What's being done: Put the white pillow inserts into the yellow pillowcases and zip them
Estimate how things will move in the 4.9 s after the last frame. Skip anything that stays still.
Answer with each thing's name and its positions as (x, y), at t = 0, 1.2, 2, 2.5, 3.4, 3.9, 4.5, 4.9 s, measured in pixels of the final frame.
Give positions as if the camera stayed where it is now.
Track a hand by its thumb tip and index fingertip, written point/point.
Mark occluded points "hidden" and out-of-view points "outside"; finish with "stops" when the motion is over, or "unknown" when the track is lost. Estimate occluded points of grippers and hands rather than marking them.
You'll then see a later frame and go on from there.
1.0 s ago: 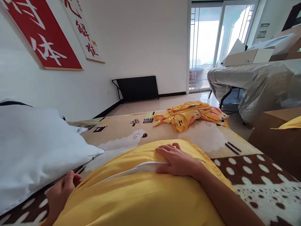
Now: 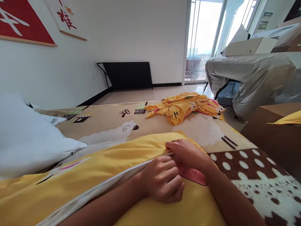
pillow in yellow pillowcase: (122, 185) (106, 195) (111, 191) (112, 189) (110, 191) (113, 189) (110, 192) (111, 191)
left hand: (184, 181)/(173, 189) (180, 157)/(181, 149) (183, 157)/(183, 159) (179, 145)/(182, 139) (179, 155)/(180, 158) (178, 155)/(181, 151) (178, 149)/(176, 152) (180, 150)/(180, 144)
right hand: (174, 152)/(172, 155) (175, 141)/(171, 133) (182, 137)/(176, 133) (189, 135)/(182, 132) (187, 136)/(179, 127) (187, 134)/(183, 130) (183, 136)/(179, 130) (185, 138)/(174, 133)

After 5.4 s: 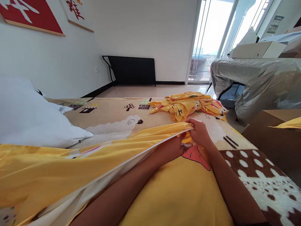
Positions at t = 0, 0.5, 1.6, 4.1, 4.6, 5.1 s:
pillow in yellow pillowcase: (120, 175) (119, 177) (119, 177) (116, 183) (114, 184) (116, 182)
right hand: (190, 130)/(183, 126) (192, 134)/(185, 131) (190, 132)/(182, 128) (181, 131)/(179, 132) (179, 133)/(176, 133) (182, 135)/(180, 134)

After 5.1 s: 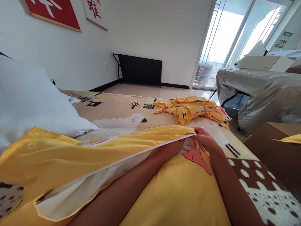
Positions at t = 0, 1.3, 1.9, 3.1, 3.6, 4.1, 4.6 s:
pillow in yellow pillowcase: (120, 176) (130, 171) (133, 167) (158, 176) (168, 170) (120, 153) (119, 155)
left hand: (186, 136)/(189, 133) (182, 143)/(184, 144) (182, 160)/(190, 162) (214, 122)/(199, 116) (213, 84)/(197, 94) outside (210, 57)/(181, 63)
right hand: (187, 138)/(185, 136) (190, 138)/(189, 135) (191, 128)/(190, 130) (215, 115)/(211, 123) (220, 124)/(205, 120) (213, 147)/(200, 144) (187, 147)/(185, 147)

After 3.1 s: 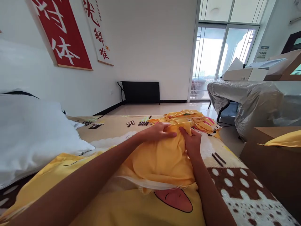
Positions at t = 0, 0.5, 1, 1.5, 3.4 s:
pillow in yellow pillowcase: (125, 185) (126, 177) (81, 162) (92, 167) (86, 166)
left hand: (175, 134)/(170, 129) (163, 107)/(159, 113) (111, 50)/(103, 59) (144, 95)/(131, 99) (84, 136)/(80, 144)
right hand: (180, 128)/(181, 134) (174, 135)/(169, 133) (166, 155)/(164, 154) (166, 159)/(166, 159) (175, 156)/(174, 157)

